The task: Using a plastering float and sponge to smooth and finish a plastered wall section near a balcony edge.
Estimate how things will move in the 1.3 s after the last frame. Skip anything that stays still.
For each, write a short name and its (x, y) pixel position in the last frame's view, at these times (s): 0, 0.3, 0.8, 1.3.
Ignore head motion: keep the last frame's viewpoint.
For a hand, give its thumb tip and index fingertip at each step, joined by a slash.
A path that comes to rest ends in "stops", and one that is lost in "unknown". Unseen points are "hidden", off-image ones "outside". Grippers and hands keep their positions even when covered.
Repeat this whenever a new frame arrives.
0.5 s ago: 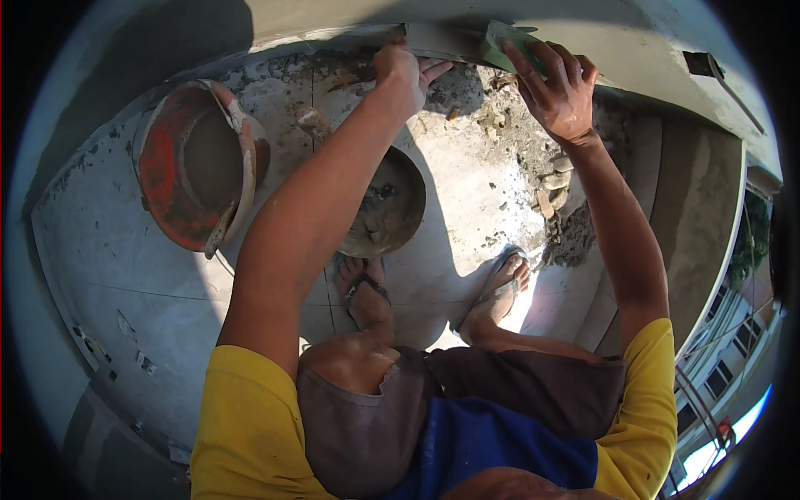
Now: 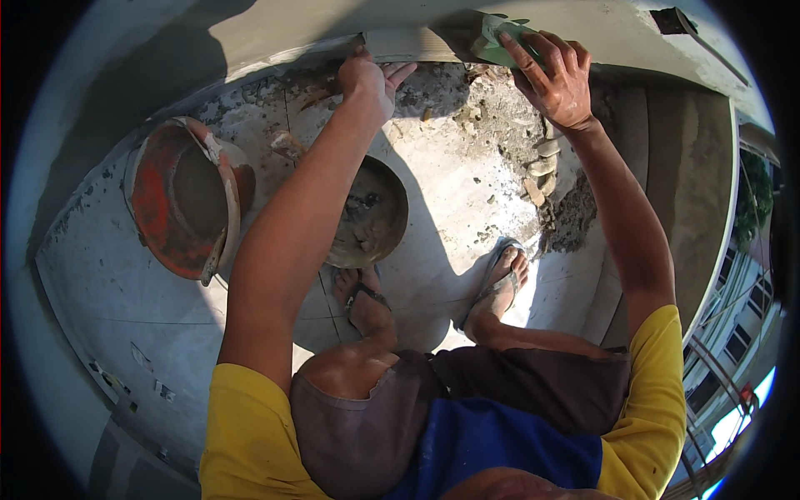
green sponge: (502, 40) (476, 85) (519, 96) (552, 68)
flat plastering float: (405, 45) (408, 48) (455, 45) (476, 48)
left hand: (361, 54)/(383, 41) (359, 46)/(372, 42) (405, 38)/(415, 39) (449, 36)/(456, 37)
right hand: (508, 66)/(492, 35) (495, 108)/(477, 77) (522, 127)/(521, 72) (559, 98)/(564, 57)

